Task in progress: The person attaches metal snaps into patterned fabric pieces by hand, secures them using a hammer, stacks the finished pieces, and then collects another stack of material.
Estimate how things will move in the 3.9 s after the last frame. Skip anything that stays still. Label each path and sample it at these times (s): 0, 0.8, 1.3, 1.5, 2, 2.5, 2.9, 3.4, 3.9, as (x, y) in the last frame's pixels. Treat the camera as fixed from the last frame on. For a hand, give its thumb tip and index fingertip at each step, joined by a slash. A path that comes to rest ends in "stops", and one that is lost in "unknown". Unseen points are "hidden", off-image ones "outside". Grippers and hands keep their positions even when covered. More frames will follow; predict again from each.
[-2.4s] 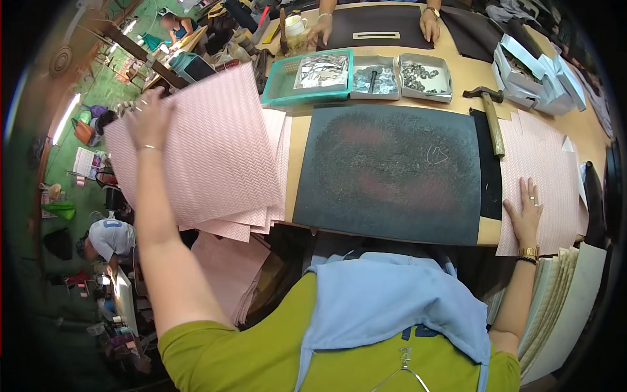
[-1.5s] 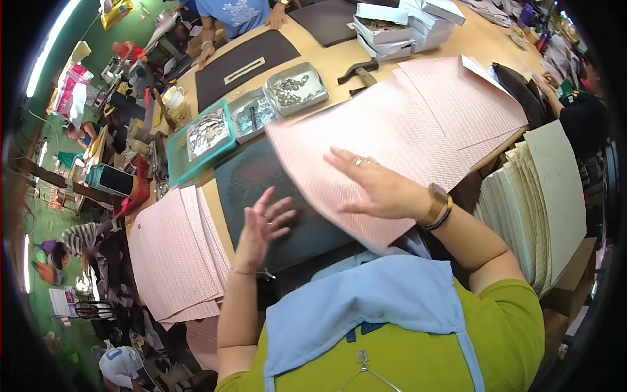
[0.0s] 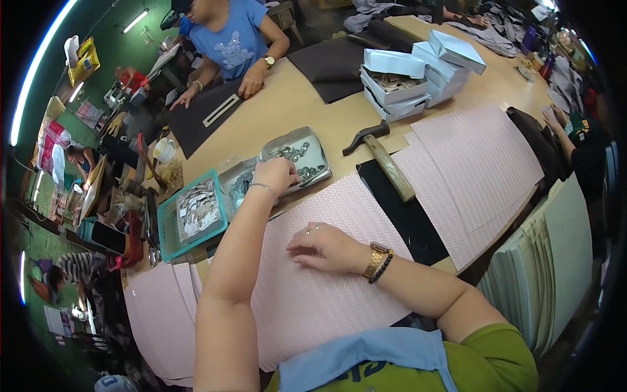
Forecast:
small metal snap: hidden hidden hidden hidden (305, 202) (298, 237) (300, 244) (293, 225) (291, 225)
left hand: (297, 180)/(293, 179) (297, 173)/(299, 170) (296, 173)/(294, 164) (302, 177)/(301, 171) (299, 197)/(299, 189) (294, 235)/(288, 220) (292, 242)/(286, 227) (279, 232)/(264, 215) (282, 235)/(272, 224)
right hand: (298, 259)/(292, 249) (299, 237)/(294, 228) (296, 227)/(291, 218) (300, 228)/(294, 219) (307, 211)/(303, 194) (303, 244)/(299, 233) (305, 252)/(300, 244) (297, 228)/(296, 218) (295, 226)/(293, 219)

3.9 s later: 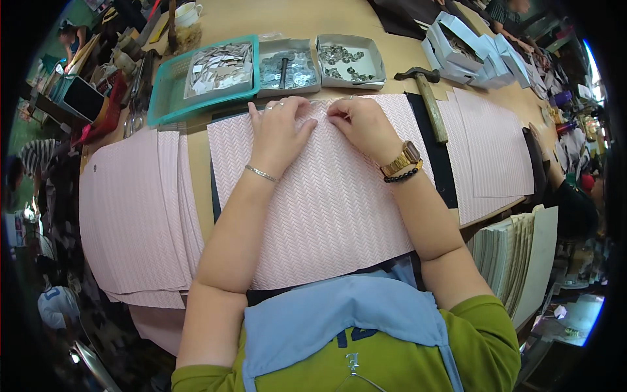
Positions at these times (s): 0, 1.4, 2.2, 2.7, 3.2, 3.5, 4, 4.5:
pink patterned fabric sheet: (318, 188) (320, 186) (321, 189) (325, 189) (325, 167) (367, 99) (335, 157) (339, 163)
left hand: (313, 123)/(304, 108) (308, 111)/(305, 108) (312, 126)/(312, 115) (310, 127)/(319, 122) (291, 79)/(302, 75) (322, 202)/(354, 192) (309, 174)/(305, 168) (223, 73)/(220, 70)
right hand: (333, 118)/(332, 111) (329, 121)/(341, 121) (333, 112)/(333, 101) (337, 125)/(336, 118) (392, 76)/(385, 72) (464, 171)/(468, 158) (395, 232)/(391, 226) (394, 232)/(398, 227)

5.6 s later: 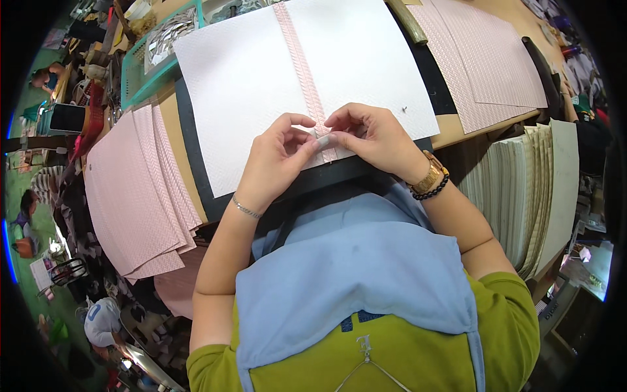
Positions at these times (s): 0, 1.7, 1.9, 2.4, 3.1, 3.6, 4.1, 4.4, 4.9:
left hand: (316, 143)/(312, 126) (317, 141)/(310, 124) (317, 141)/(308, 123) (316, 141)/(306, 123) (316, 144)/(308, 123) (317, 144)/(312, 121) (316, 142)/(313, 125) (317, 138)/(311, 123) (327, 143)/(325, 140)
right hand: (333, 137)/(328, 124) (337, 139)/(341, 131) (337, 137)/(342, 130) (339, 135)/(347, 128) (335, 140)/(342, 130) (336, 139)/(343, 128) (335, 140)/(336, 135) (329, 143)/(333, 137) (321, 1)/outside

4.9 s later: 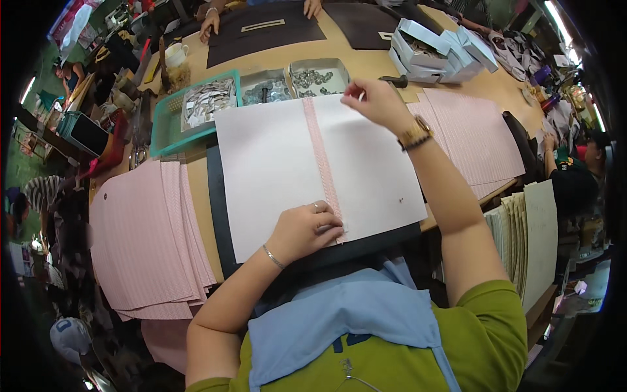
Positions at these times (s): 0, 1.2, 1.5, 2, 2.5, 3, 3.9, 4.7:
wooden-handled hammer: (397, 86) (397, 86) (397, 86) (397, 86) (403, 108) (405, 230) (381, 249) (337, 259)
small metal washer: hidden (320, 158) (338, 226) stops
left hand: (339, 228)/(337, 225) (330, 197)/(334, 188) (330, 206)/(335, 197) (336, 229)/(339, 222) (340, 228)/(338, 219) (341, 229)/(341, 224) (338, 229)/(335, 225) (344, 245)/(324, 169)
right hand: (344, 103)/(350, 99) (324, 161)/(322, 154) (350, 231)/(348, 227) (400, 146)/(401, 137) (394, 102)/(396, 94) (414, 246)/(422, 211) (397, 262)/(396, 231) (400, 259)/(359, 238)

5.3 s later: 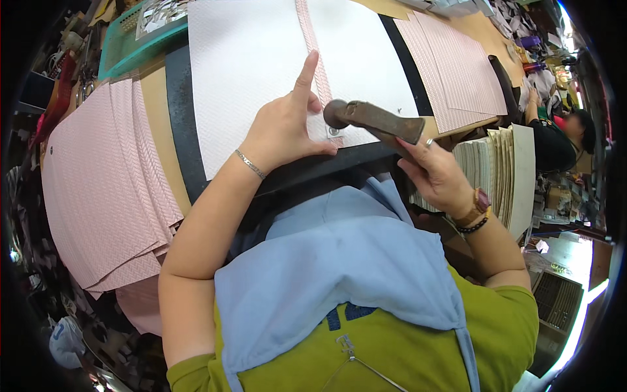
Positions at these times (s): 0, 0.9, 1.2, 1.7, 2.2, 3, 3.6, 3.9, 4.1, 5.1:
pink patterned fabric sheet: (317, 73) (343, 76) (132, 176) (101, 183) (90, 180) stops
pink patterned fabric sheet: (460, 65) (460, 65) (460, 65) (469, 71) (377, 95) (284, 110) stops
wooden-handled hammer: (397, 142) (399, 8) (390, 13) stops
small metal snap: hidden hidden hidden hidden hidden hidden hidden outside outside (288, 26)
left hand: (332, 152)/(310, 53) (289, 147)/(294, 135) unknown
right hand: (402, 163)/(388, 129) (380, 21)/(382, 2) (422, 45)/(428, 35) (451, 77)/(452, 70) (372, 123)/(349, 83) (284, 30)/(280, 25) (289, 20)/(282, 20) (309, 4)/outside (309, 4)/outside (292, 29)/(287, 19)

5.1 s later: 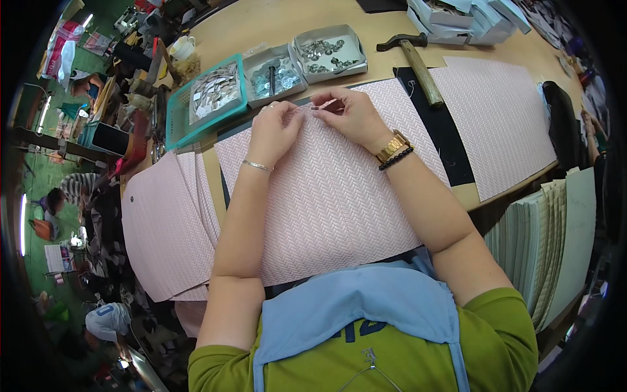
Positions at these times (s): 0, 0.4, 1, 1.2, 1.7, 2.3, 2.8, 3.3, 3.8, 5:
pink patterned fabric sheet: (328, 184) (330, 182) (328, 182) (329, 181) (329, 182) (329, 184) (329, 180) (328, 185) (330, 187) (336, 194)
small metal snap: (315, 108) (315, 116) (312, 121) (311, 119) (311, 121) (312, 118) (313, 122) (314, 120) (314, 116) hidden
left hand: (301, 113)/(296, 102) (301, 111)/(300, 101) (301, 116)/(299, 97) (302, 118)/(299, 98) (301, 119)/(299, 97) (303, 118)/(306, 95) (302, 115)/(298, 92) (305, 124)/(302, 98) (305, 127)/(306, 105) (336, 202)/(331, 186)
right hand: (319, 111)/(313, 101) (317, 120)/(318, 110) (326, 123)/(322, 118) (327, 122)/(322, 116) (328, 121)/(322, 117) (322, 119)/(322, 114) (329, 123)/(325, 118) (324, 124)/(327, 119) (324, 119)/(319, 111) (338, 171)/(341, 162)

